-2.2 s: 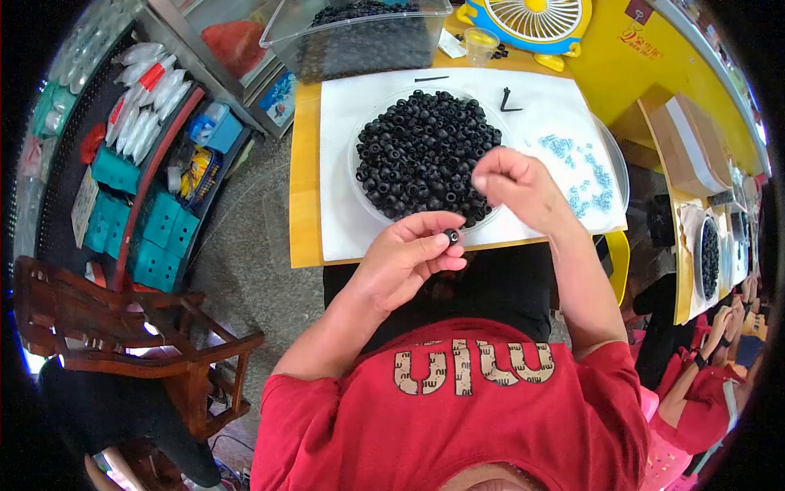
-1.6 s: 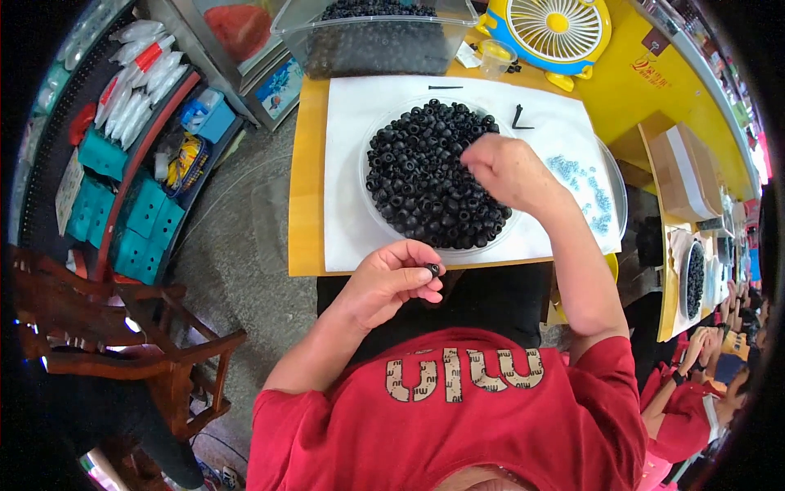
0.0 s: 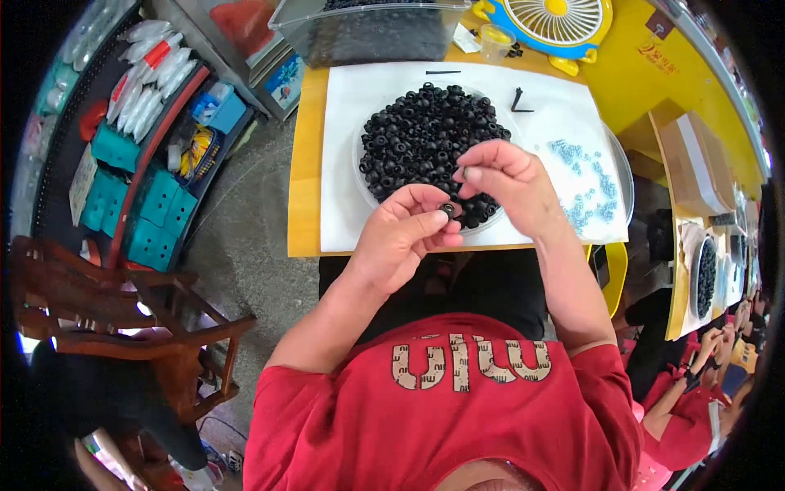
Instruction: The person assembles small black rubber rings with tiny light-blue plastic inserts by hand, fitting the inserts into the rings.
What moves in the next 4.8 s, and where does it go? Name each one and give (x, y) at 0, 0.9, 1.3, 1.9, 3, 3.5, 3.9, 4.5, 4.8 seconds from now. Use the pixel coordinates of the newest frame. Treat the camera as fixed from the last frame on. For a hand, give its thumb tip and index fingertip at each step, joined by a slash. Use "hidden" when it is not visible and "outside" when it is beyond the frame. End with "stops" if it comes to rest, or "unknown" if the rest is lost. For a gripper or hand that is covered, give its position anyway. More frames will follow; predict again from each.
black rubber ring: (446, 211) (477, 235) (479, 239) (482, 241) (483, 242) (484, 250) (477, 245) stops
small black rubber ring: (462, 174) (481, 231) (484, 236) (486, 239) (486, 239) (487, 248) (480, 243) (481, 237) (481, 243)
left hand: (446, 212)/(447, 196) (477, 238)/(463, 208) (483, 243)/(465, 212) (484, 241)/(467, 217) (484, 243)/(467, 222) (488, 254)/(468, 226) (479, 248)/(457, 228) (481, 244)/(461, 227) (477, 244)/(464, 219)
right hand: (475, 168)/(468, 159) (497, 237)/(491, 220) (497, 242)/(495, 227) (495, 250)/(500, 231) (497, 253)/(497, 236) (497, 248)/(494, 240) (494, 256)/(493, 229) (486, 254)/(490, 229) (493, 254)/(490, 233)

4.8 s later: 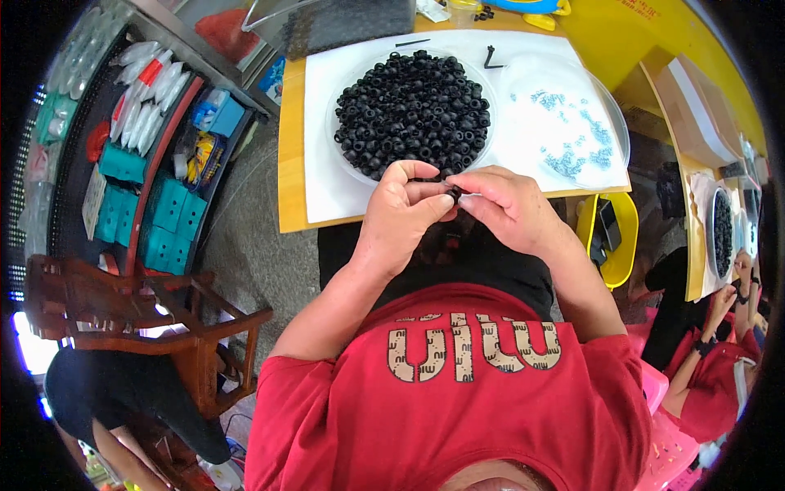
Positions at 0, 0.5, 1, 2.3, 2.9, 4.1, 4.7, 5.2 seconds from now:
black rubber ring: (453, 194) (457, 193) (459, 200) (470, 204) (469, 207) (467, 208) (471, 212) (472, 225)
small black rubber ring: (456, 191) (460, 191) (462, 197) (472, 202) (472, 205) (471, 207) (474, 210) (475, 220)
left hand: (451, 191)/(437, 171) (456, 194)/(440, 173) (457, 199)/(440, 183) (467, 202)/(450, 182) (467, 204)/(451, 183) (462, 207)/(445, 187) (465, 208)/(455, 183) (465, 223)/(452, 189)
right hand: (469, 201)/(464, 180) (471, 189)/(467, 181) (474, 209)/(468, 181) (485, 197)/(481, 190) (486, 198)/(483, 192) (479, 223)/(478, 196) (486, 218)/(480, 198) (488, 213)/(482, 208)

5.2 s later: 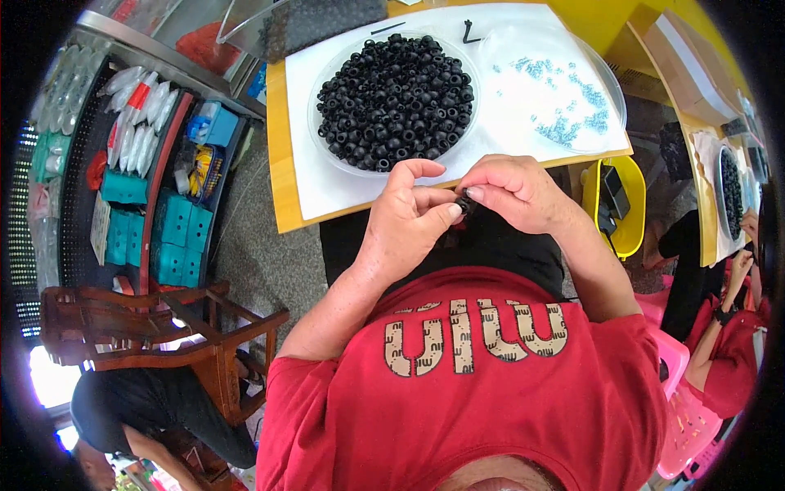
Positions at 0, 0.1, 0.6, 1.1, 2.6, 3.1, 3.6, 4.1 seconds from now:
black rubber ring: (464, 205) (461, 203) (462, 204) (460, 198) (437, 129) (412, 130) stops
small black rubber ring: (466, 200) (463, 198) (466, 203) (464, 196) (443, 127) (437, 110) (408, 106) (406, 99)
left hand: (455, 204)/(439, 171) (454, 200)/(438, 169) (454, 200)/(436, 175) (453, 191)/(442, 171) (430, 122)/(443, 113) (406, 121)/(411, 109) (408, 132)/(405, 107) (413, 126)/(408, 102)
right hand: (478, 191)/(471, 187) (477, 192)/(469, 184) (478, 214)/(468, 188) (472, 206)/(469, 184) (449, 114)/(438, 109) (450, 106)/(440, 101) (423, 105)/(414, 101) (421, 99)/(410, 90)

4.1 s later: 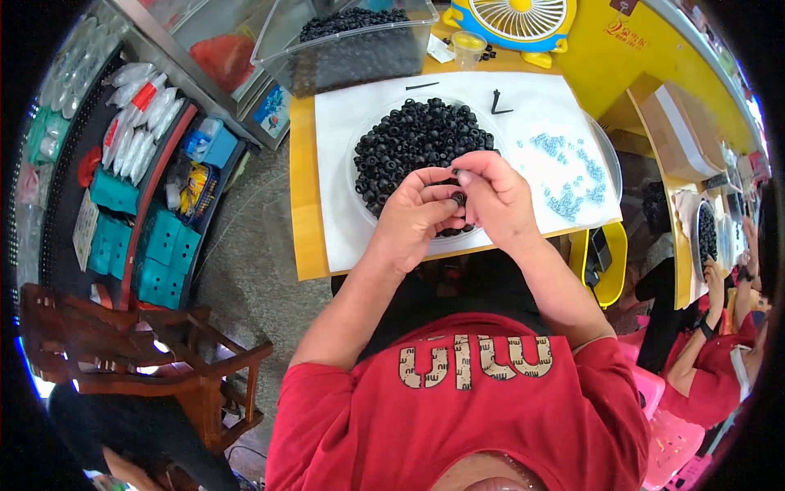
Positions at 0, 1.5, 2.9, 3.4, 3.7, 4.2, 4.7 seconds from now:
black rubber ring: (457, 199) (412, 215) (402, 178) (405, 190) (414, 192) (413, 195) (429, 189)
left hand: (457, 198)/(452, 172) (410, 211)/(411, 204) (401, 178)/(400, 169) (402, 188)/(402, 181) (411, 194)/(412, 184) (412, 195)/(412, 186) (428, 191)/(427, 171)
right hand: (469, 175)/(460, 164) (454, 158)/(444, 149) (472, 157)/(463, 151) (481, 162)/(465, 155) (465, 140)/(456, 132) (461, 146)/(454, 140) (461, 170)/(457, 159)

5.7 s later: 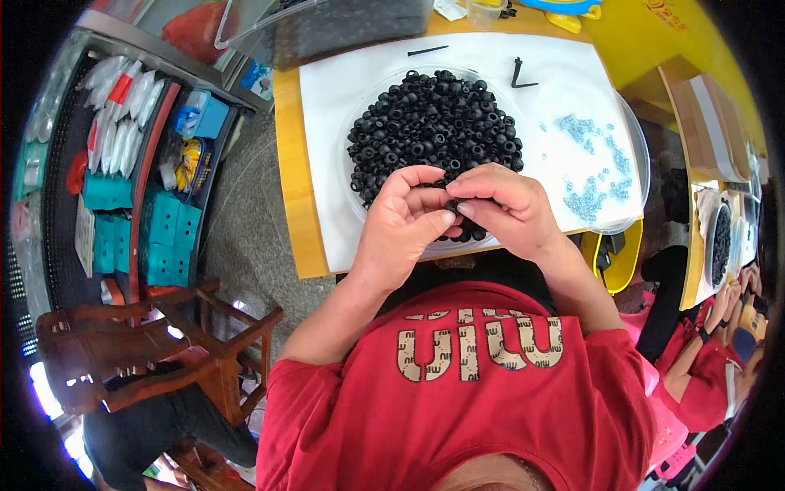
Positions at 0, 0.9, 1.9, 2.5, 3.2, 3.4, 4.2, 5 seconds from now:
black rubber ring: hidden hidden hidden hidden (438, 142) (443, 150) (465, 179) (431, 176)
left hand: (452, 210)/(439, 171) (455, 207)/(437, 167) (461, 204)/(441, 173) outside (435, 144)/(436, 134) (447, 156)/(451, 143) (468, 181)/(459, 147) (433, 179)/(432, 143)
right hand: (471, 203)/(461, 189) (476, 199)/(462, 186) (469, 215)/(467, 193) (602, 170)/(600, 160) (598, 170)/(597, 162) (578, 175)/(576, 166) (534, 185)/(528, 166) (475, 177)/(471, 165)

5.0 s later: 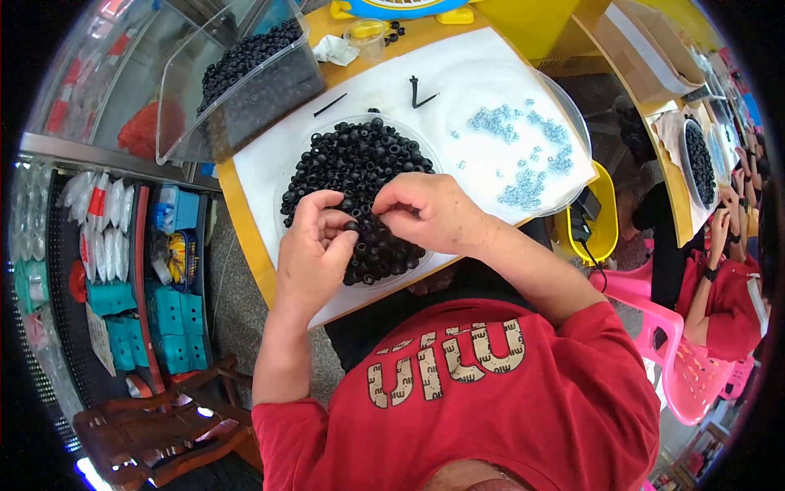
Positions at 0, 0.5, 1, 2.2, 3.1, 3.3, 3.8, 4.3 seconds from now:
black rubber ring: (352, 227) (343, 244) (350, 254) (381, 243) (349, 255) (360, 248) (387, 238) (393, 245)
small black rubber ring: hidden hidden hidden hidden hidden (384, 193) (400, 218) (393, 239)
tiny light-blue plastic insert: hidden hidden (529, 144) (381, 240) (349, 254) (361, 247) (388, 236) hidden
left hand: (354, 230)/(344, 198) (344, 246)/(348, 228) (351, 254)/(353, 237) (382, 245)/(366, 213) (346, 254)/(348, 240) (359, 250)/(357, 235) (388, 242)/(384, 222) (396, 246)/(380, 218)
right hand: (389, 215)/(381, 207) (542, 146)/(537, 123) (544, 144)/(536, 137) (397, 238)/(383, 226) (403, 169)/(394, 167) (396, 193)/(385, 181) (413, 218)/(403, 208) (410, 234)/(397, 230)

